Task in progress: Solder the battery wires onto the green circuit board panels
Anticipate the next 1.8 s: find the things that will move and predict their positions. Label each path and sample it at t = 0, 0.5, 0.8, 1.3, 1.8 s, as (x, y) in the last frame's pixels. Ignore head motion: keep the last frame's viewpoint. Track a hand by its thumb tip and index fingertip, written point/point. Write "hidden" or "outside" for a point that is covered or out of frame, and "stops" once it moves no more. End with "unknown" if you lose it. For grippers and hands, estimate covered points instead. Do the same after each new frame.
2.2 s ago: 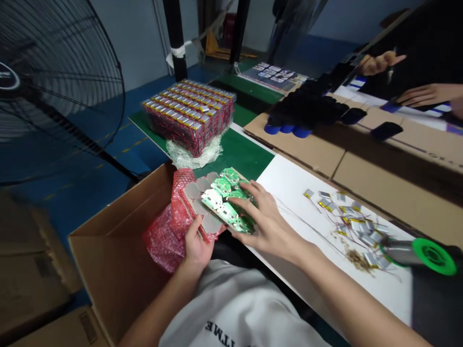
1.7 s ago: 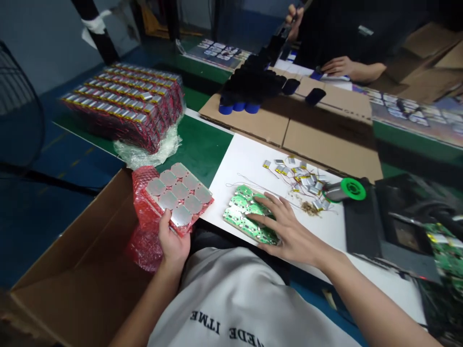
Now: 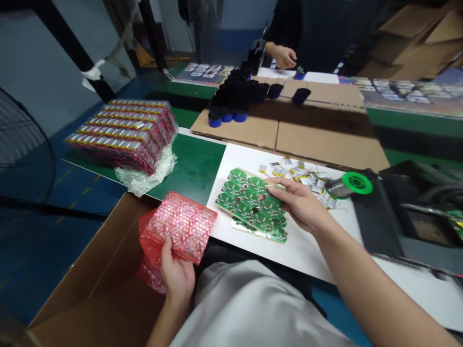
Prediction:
green circuit board panel: (250, 199) (259, 214) stops
left hand: (168, 236)/(167, 224) (174, 237)/(173, 225) (167, 237)/(175, 223) (173, 234)/(176, 226) (176, 226)/(176, 221)
right hand: (266, 189)/(260, 188) (272, 198)/(269, 195) (223, 233)/(218, 208) (196, 251)/(183, 216) (202, 223)/(188, 203)

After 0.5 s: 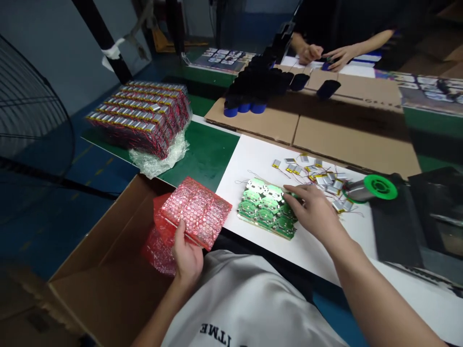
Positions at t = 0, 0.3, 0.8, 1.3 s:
left hand: (180, 218)/(179, 207) (173, 217)/(181, 206) (179, 215)/(183, 209) (183, 208)/(183, 204)
right hand: (283, 191)/(278, 189) (229, 219)/(226, 195) (202, 232)/(191, 199) (210, 207)/(197, 186)

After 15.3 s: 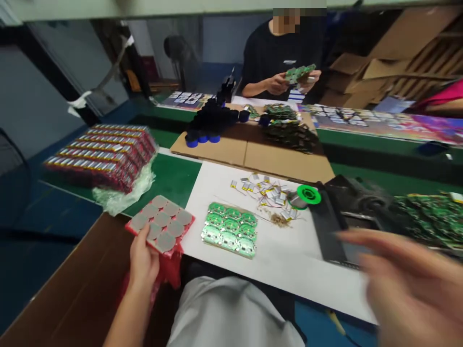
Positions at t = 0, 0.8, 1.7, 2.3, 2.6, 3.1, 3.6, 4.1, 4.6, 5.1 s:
red bubble wrap sheet: (166, 255) (161, 265) (161, 231) (156, 233) (163, 228) (171, 257) (169, 260) (164, 261) (158, 236) (160, 233)
green circuit board panel: (161, 223) (145, 225) (232, 216) (218, 226) (218, 226) (218, 226) (218, 226) hidden hidden hidden
green circuit board panel: hidden hidden hidden hidden (153, 216) (157, 220) (168, 214) (212, 229) (215, 236) hidden
green circuit board panel: hidden hidden hidden hidden hidden hidden (150, 228) (154, 226) (151, 209) (209, 232)
left hand: (151, 223)/(152, 215) (138, 229)/(151, 219) (153, 225)/(153, 221) (146, 227)/(151, 220) (144, 228)/(151, 219) (140, 223)/(154, 210) (143, 229)/(152, 221) (137, 231)/(144, 221) (140, 234)/(144, 226) (139, 232)/(145, 229)
right hand: (279, 242)/(277, 223) (151, 262)/(161, 214) (244, 199)/(242, 208) (169, 272)/(170, 220) (173, 222)/(168, 211) (177, 209)/(181, 201) (177, 238)/(176, 200) (217, 254)/(204, 225) (173, 209)/(172, 205) (236, 201)/(240, 199)

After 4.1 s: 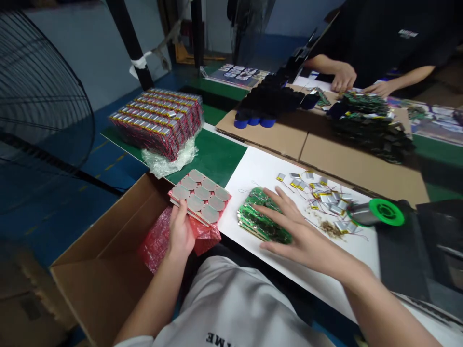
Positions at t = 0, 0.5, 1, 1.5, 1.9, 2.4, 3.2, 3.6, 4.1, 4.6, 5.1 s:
red bubble wrap sheet: (204, 229) (200, 206) (197, 204) (197, 207) (203, 215) (219, 233) (217, 233) (214, 242) (207, 216) (204, 216) (203, 219)
green circuit board panel: (200, 196) (207, 177) (268, 215) (268, 215) (268, 215) (268, 215) hidden hidden hidden hidden hidden
green circuit board panel: hidden hidden hidden hidden (207, 175) (197, 197) (269, 215) (279, 213) (279, 213) hidden hidden
green circuit board panel: hidden hidden hidden hidden hidden hidden (197, 198) (195, 198) (206, 171) (275, 208) (280, 213)
left hand: (184, 195)/(187, 189) (185, 199)/(185, 193) (181, 198)/(184, 196) (189, 207)/(187, 197) (194, 208)/(181, 195) (192, 200)/(195, 189) (192, 204)/(192, 194) (191, 208)/(192, 202) stops
right hand: (257, 239)/(248, 208) (223, 183)/(218, 180) (293, 193)/(292, 192) (201, 229)/(195, 192) (221, 161)/(218, 162) (207, 193)/(208, 179) (279, 240)/(273, 204) (199, 233)/(198, 197) (220, 167)/(216, 170) (289, 186)/(283, 188) (204, 237)/(201, 199)

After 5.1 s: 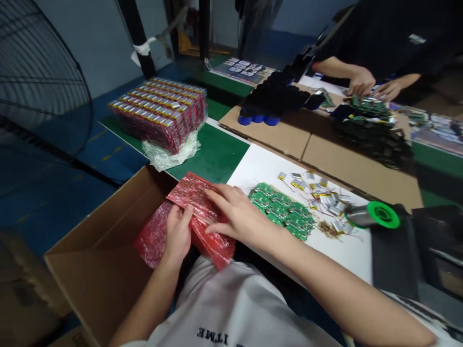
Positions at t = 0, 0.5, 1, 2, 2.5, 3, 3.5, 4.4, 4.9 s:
red bubble wrap sheet: (203, 214) (200, 236) (209, 250) (204, 242) (202, 245) (190, 225) (181, 211) stops
green circuit board panel: hidden (199, 182) (190, 194) (270, 221) (270, 221) (270, 221) (270, 221) hidden hidden
green circuit board panel: hidden hidden hidden (199, 191) (193, 201) (273, 196) (336, 206) (278, 210) (283, 217)
left hand: (192, 202)/(191, 197) (179, 206)/(181, 195) (192, 207)/(193, 204) (185, 199)/(188, 201) (187, 216)/(186, 212) unknown
right hand: (204, 232)/(203, 194) (223, 171)/(215, 166) (199, 227)/(202, 182) (262, 224)/(259, 192) (207, 209)/(200, 207) (302, 177)/(296, 186) (381, 194)/(370, 195) (299, 220)/(306, 215) (309, 240)/(311, 216)

